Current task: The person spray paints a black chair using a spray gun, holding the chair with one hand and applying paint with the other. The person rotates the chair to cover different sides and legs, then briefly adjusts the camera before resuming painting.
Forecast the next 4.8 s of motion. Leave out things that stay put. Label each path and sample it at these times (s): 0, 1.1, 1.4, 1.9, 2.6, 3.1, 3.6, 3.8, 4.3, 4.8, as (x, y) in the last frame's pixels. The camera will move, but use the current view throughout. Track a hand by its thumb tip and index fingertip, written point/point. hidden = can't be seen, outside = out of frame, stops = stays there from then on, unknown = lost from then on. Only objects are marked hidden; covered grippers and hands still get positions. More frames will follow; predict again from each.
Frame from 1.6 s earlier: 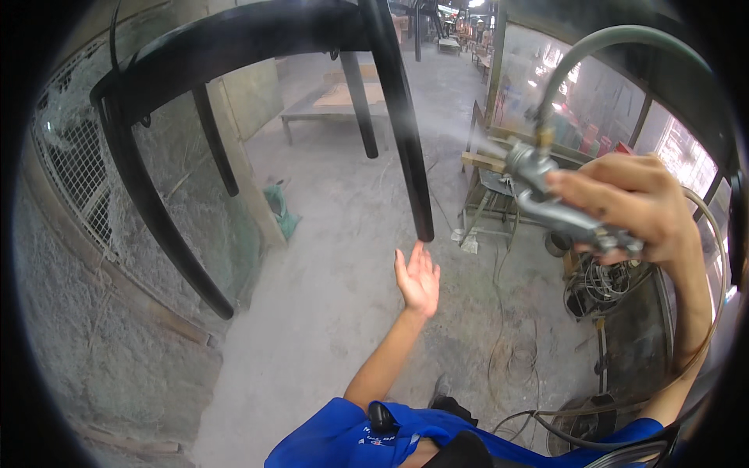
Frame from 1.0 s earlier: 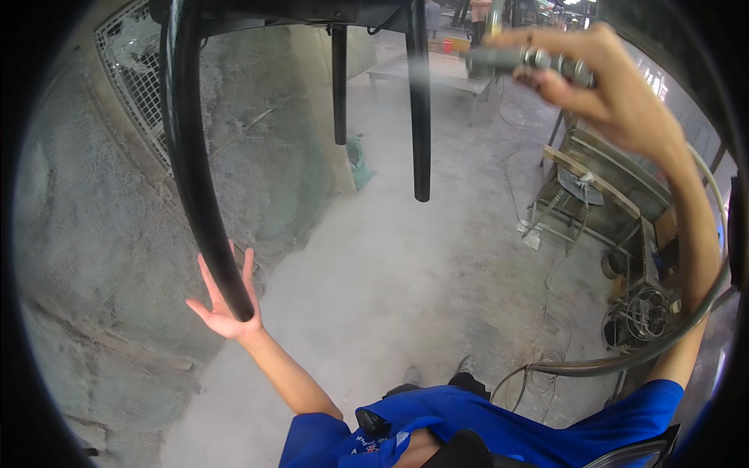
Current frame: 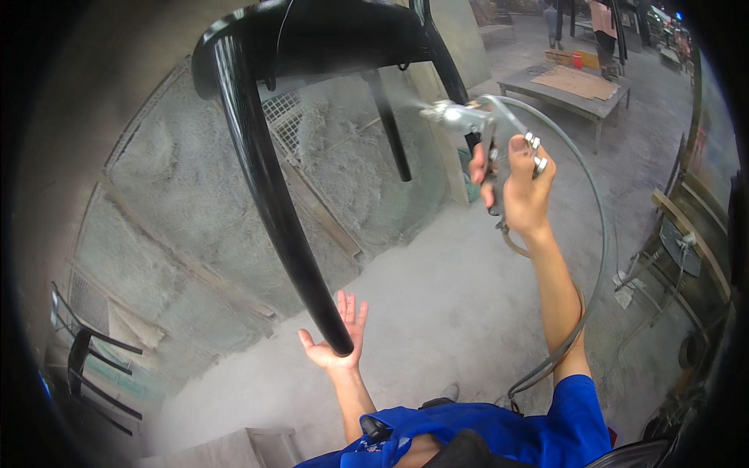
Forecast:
metal spray gun with hoses: (477, 126) (552, 43) (421, 164) (406, 252) (327, 234) (395, 215) (370, 204) (357, 219) (313, 27) (214, 281)
black chair: (328, 53) (335, 68) (298, 94) (283, 230) (259, 220) (263, 188) (258, 171) (254, 131) (206, 159) (183, 202)
left hand: (299, 329)/(329, 298) (294, 333)/(317, 305) (292, 343)/(306, 320) (296, 377)/(312, 352) (295, 361)/(324, 336) (293, 360)/(328, 342) (295, 369)/(330, 349) (296, 369)/(332, 346) (291, 367)/(332, 339) (301, 357)/(337, 326)
right hand: (512, 135)/(488, 133) (562, 39)/(544, 50) (448, 180)/(402, 143) (414, 268)/(389, 255) (333, 242)/(314, 226) (398, 227)/(381, 207) (374, 213)/(364, 198) (356, 225)/(351, 213) (315, 6)/(336, 48) (236, 302)/(201, 268)

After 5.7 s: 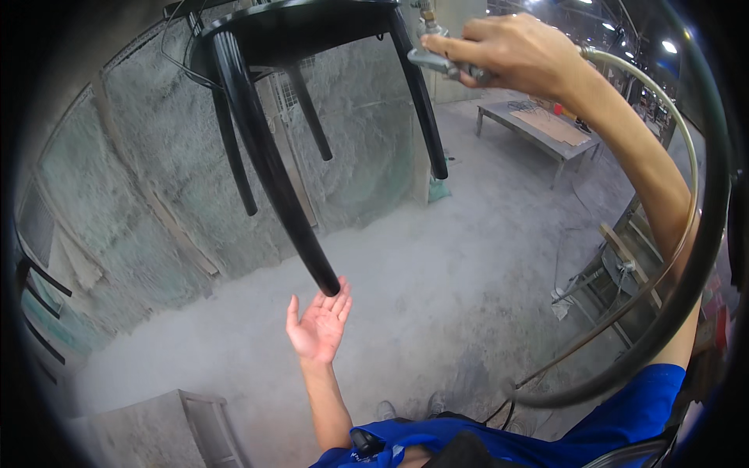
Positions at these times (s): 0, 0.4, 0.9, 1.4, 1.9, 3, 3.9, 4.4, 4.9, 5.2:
metal spray gun with hoses: (439, 61) (492, 77) (432, 80) (475, 19) hidden (338, 124) (328, 101) (334, 138) outside (335, 36)
black chair: (298, 35) (288, 26) (304, 28) (311, 31) (310, 36) (279, 103) (238, 160) (252, 105) (251, 29) (259, 43)
left hand: (288, 296)/(331, 279) (310, 296)/(362, 286) (316, 305)/(370, 289) (312, 303)/(356, 285) (310, 305)/(347, 286) (263, 300)/(292, 278) (255, 299)/(284, 274) (276, 280)/(311, 258) (329, 205)/(369, 190) (355, 203)/(392, 196)
right hand: (467, 68)/(423, 41) (490, 82)/(475, 77) (461, 80)/(433, 77) outside outside (336, 135)/(333, 121) (331, 108)/(335, 99) (333, 140)/(336, 137) outside (358, 52)/(333, 29)

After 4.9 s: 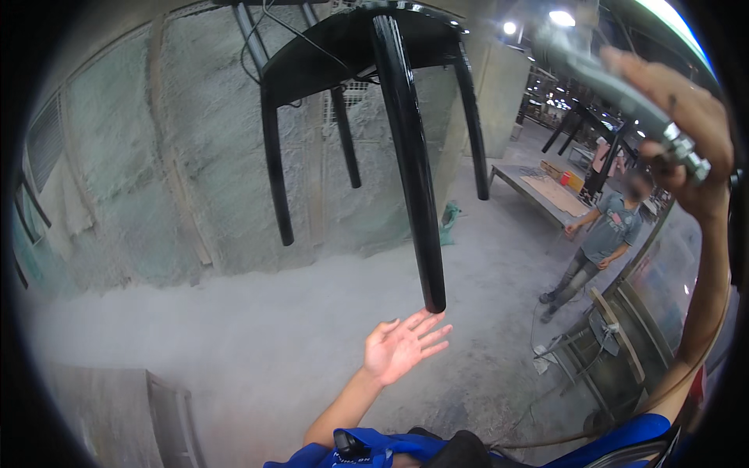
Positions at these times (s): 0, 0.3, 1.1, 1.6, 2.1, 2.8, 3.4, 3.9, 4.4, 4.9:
metal spray gun with hoses: (614, 91) (580, 237) (641, 152) (568, 267) (459, 312) (448, 383) (474, 362) (543, 342) (607, 292) (623, 276)
black chair: (357, 53) (361, 75) (361, 75) (361, 75) (361, 75) (361, 75) (361, 75) (361, 75) (361, 75) hidden
left hand: (395, 318)/(436, 307) (408, 304)/(443, 302) (379, 314)/(393, 315) (339, 416)/(336, 419) (326, 433)/(322, 432) (336, 446)/(331, 448) (404, 361)/(395, 359) (401, 402)/(396, 407) (443, 354)/(441, 355) (545, 248)/(542, 248)
right hand: (635, 148)/(612, 58) (597, 293)/(575, 217) (655, 128)/(632, 124) (586, 281)/(564, 271) (480, 314)/(454, 325) (457, 369)/(443, 377) (480, 371)/(479, 372) (556, 346)/(541, 351) (622, 307)/(597, 292) (637, 285)/(617, 271)

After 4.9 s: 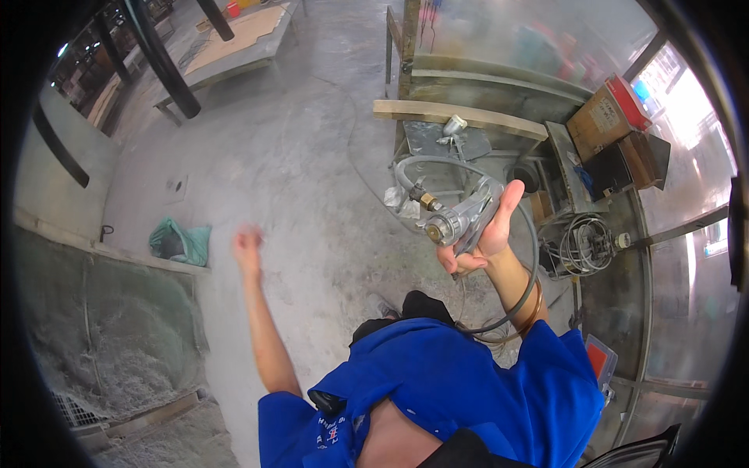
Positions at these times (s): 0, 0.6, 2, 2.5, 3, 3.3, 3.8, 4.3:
metal spray gun with hoses: (466, 216) (442, 192) (476, 129) (477, 135) (478, 206) (488, 184) (458, 180) (454, 142)
black chair: (135, 35) outside hidden hidden (85, 97) hidden hidden hidden
left hand: (250, 231)/(248, 225) (119, 25)/(116, 33) unknown
right hand: (527, 184)/(440, 241) (466, 147)/(443, 199) (480, 132)/(482, 141) (482, 135)/(468, 133) (484, 156)/(481, 205) (486, 148)/(485, 190) (461, 132)/(466, 182) (455, 125)/(452, 146)

